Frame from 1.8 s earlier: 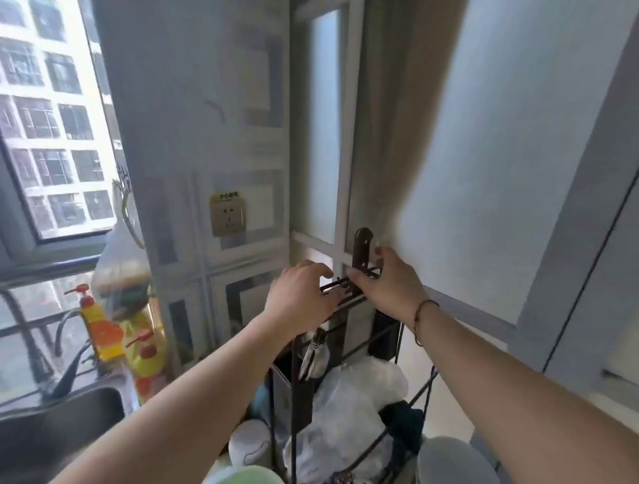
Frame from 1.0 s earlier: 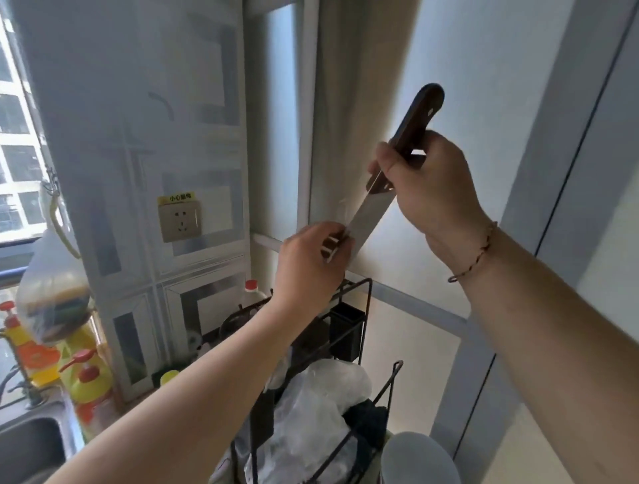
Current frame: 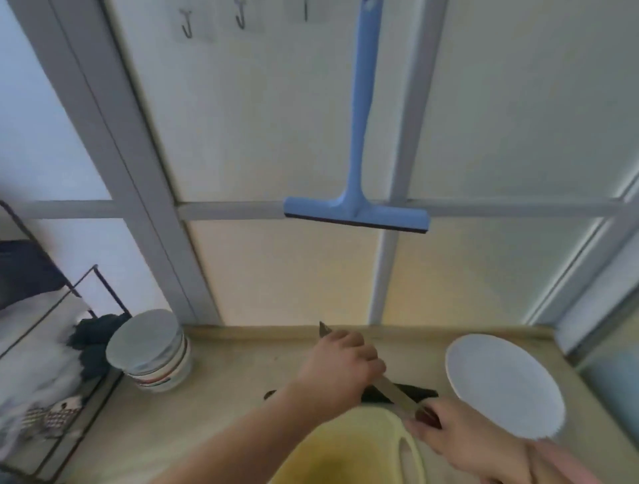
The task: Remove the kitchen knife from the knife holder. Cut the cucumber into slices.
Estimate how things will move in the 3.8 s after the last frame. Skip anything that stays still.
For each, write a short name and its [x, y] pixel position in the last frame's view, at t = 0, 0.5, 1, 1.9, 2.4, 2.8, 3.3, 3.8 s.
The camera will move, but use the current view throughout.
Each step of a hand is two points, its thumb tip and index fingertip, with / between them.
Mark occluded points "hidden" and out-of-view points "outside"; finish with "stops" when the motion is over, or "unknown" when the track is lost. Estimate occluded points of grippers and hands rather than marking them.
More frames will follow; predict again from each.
kitchen knife with brown wooden handle: [394, 394] [452, 412] [461, 414] [444, 427] [458, 442] [467, 443] [462, 449] [425, 473]
long dark green cucumber: [367, 394] [367, 394] [355, 391] [330, 460] [330, 458] [338, 448] [310, 474] [308, 474]
left hand: [359, 381]/[372, 379] [368, 393]/[364, 363] [356, 398]/[356, 374] outside/[330, 445] [328, 429]/[287, 478] [330, 420]/[295, 408] outside/[342, 439] outside/[332, 442]
right hand: [396, 418]/[425, 433] [451, 448]/[481, 480] [463, 450]/[489, 481] [443, 465]/outside outside outside outside outside

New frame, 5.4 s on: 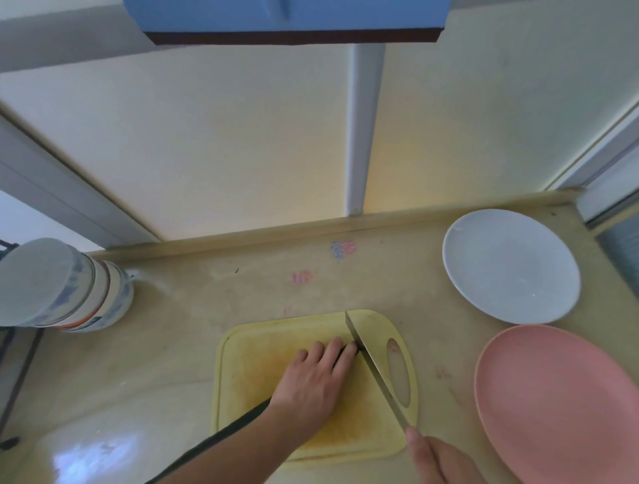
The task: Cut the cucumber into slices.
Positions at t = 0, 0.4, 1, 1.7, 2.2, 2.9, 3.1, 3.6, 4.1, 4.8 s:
kitchen knife with brown wooden handle: hidden [378, 377] [380, 380] [376, 381] [373, 376] [370, 374] [367, 372] [372, 370] [366, 374] [364, 374]
left hand: [335, 369]/[354, 337] [340, 382]/[352, 347] [339, 374]/[350, 346] [339, 379]/[350, 348] [338, 380]/[352, 349] [340, 377]/[351, 349] [340, 376]/[352, 349] [342, 369]/[348, 348] stops

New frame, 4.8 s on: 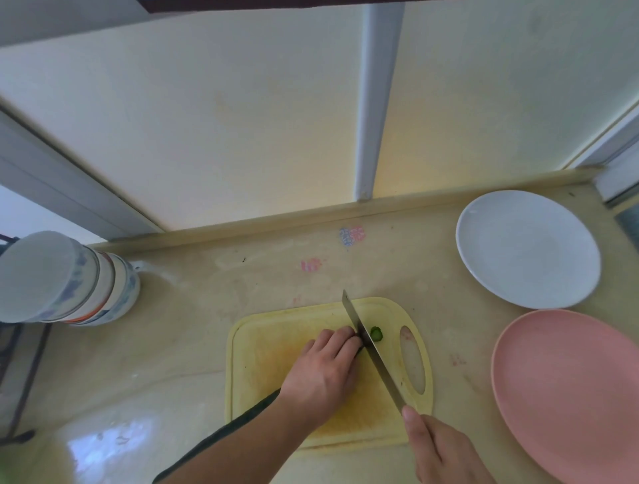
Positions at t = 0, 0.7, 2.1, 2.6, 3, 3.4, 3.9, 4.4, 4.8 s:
kitchen knife with brown wooden handle: [380, 364] [382, 360] [380, 369] [371, 364] [382, 363] [376, 373] [377, 364] [372, 370] [363, 361]
left hand: [356, 357]/[361, 340] [353, 358]/[359, 342] [353, 357]/[356, 342] [350, 357]/[354, 344] [351, 358]/[354, 344] [351, 359]/[353, 345] [351, 359]/[352, 347] [348, 358]/[347, 351] [347, 358]/[348, 352]
right hand: [425, 420]/[418, 451] [408, 391]/[413, 437] [412, 409]/[417, 459] [398, 393]/[397, 431] [409, 396]/[423, 446] [421, 425]/[416, 461] [406, 399]/[418, 446] [404, 412]/[412, 459] [389, 401]/[389, 438]

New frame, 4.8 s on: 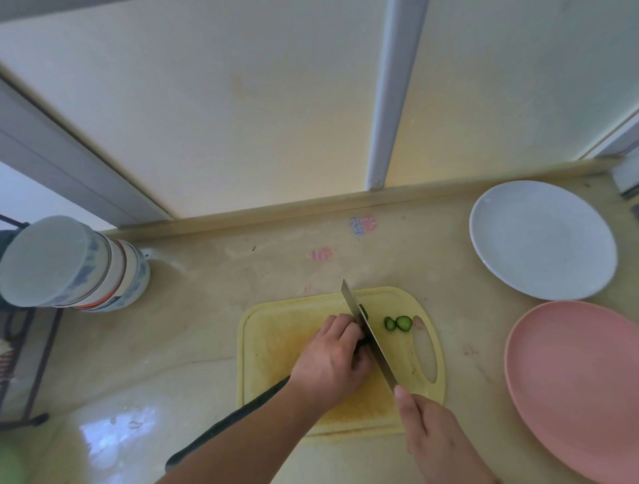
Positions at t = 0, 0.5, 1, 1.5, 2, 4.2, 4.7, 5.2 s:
kitchen knife with brown wooden handle: [376, 349] [384, 354] [376, 353] [380, 355] [370, 354] hidden [476, 399] [425, 402]
long dark green cucumber: [267, 395] [265, 397] [264, 396] [264, 396] [263, 397] hidden [263, 400] [275, 414]
left hand: [360, 346]/[360, 340] [361, 345]/[359, 341] [361, 344]/[358, 341] [358, 345]/[356, 342] [355, 345]/[354, 344] [394, 308]/[408, 290] [342, 374]/[344, 339] [356, 399]/[378, 358]
right hand: [405, 388]/[402, 426] [412, 394]/[425, 443] [400, 387]/[404, 435] [413, 399]/[421, 442] [402, 388]/[403, 430] unknown

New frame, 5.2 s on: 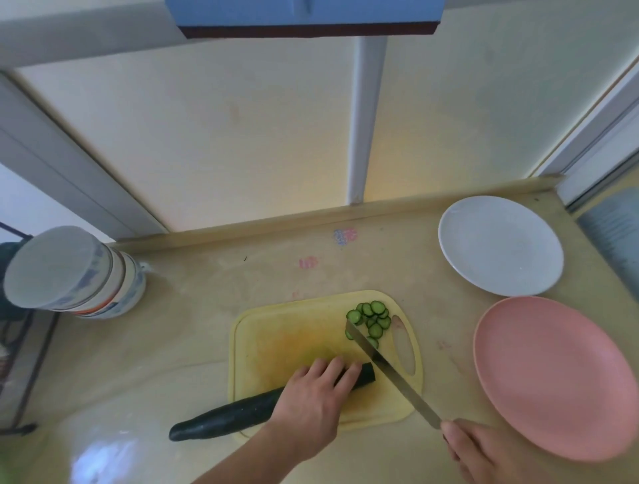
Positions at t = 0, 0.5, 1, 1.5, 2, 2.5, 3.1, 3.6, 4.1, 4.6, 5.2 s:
kitchen knife with brown wooden handle: [401, 383] [382, 350] [371, 362] [369, 356] [369, 357] [368, 356] [361, 358] [363, 355] [363, 356] [356, 352] [357, 352]
long dark green cucumber: [265, 407] [274, 409] [257, 432] [245, 389] stops
left hand: [341, 391]/[360, 351] [344, 402]/[369, 358] [332, 388]/[335, 353] [323, 356]/[333, 318] [324, 356]/[337, 320] [320, 359]/[340, 326] stops
right hand: [437, 459]/outside [424, 362]/[455, 387] [405, 391]/[426, 428] [396, 385]/[416, 423] [396, 394]/[419, 433] [397, 396]/[415, 433] [397, 414]/[386, 442] [386, 390]/[393, 429] [388, 395]/[397, 436] [379, 387]/[385, 425] [389, 396]/[393, 429]

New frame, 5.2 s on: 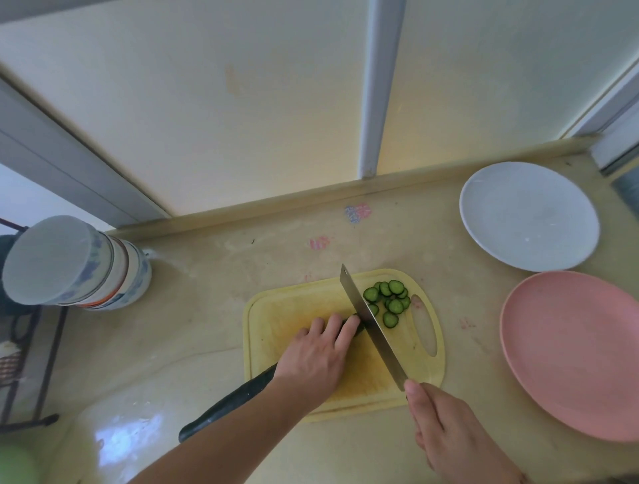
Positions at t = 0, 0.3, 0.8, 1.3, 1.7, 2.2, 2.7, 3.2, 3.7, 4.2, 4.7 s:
kitchen knife with brown wooden handle: [379, 339] [376, 337] [380, 330] [378, 338] [372, 333] [375, 332] [374, 338] [372, 327] [397, 312] [402, 322] [421, 335]
long dark green cucumber: [264, 378] [264, 378] [264, 378] [263, 379] [264, 378] [264, 380] [264, 379] [263, 380] [279, 378] [286, 380] [286, 380]
left hand: [340, 342]/[356, 310] [339, 342]/[355, 310] [341, 342]/[354, 311] [340, 343]/[355, 311] [341, 342]/[355, 309] [339, 343]/[353, 312] [339, 343]/[353, 312] [340, 344]/[354, 314] [353, 350]/[379, 314] [410, 373]/[413, 361] [385, 309]/[392, 302]
right hand: [419, 390]/[419, 416] [406, 375]/[415, 416] [406, 369]/[419, 411] [408, 386]/[420, 421] [398, 369]/[407, 409] [401, 376]/[417, 418] [405, 386]/[418, 419] [403, 362]/[412, 402] [425, 351]/[441, 392] [446, 371]/[454, 363] [448, 365]/[479, 381]

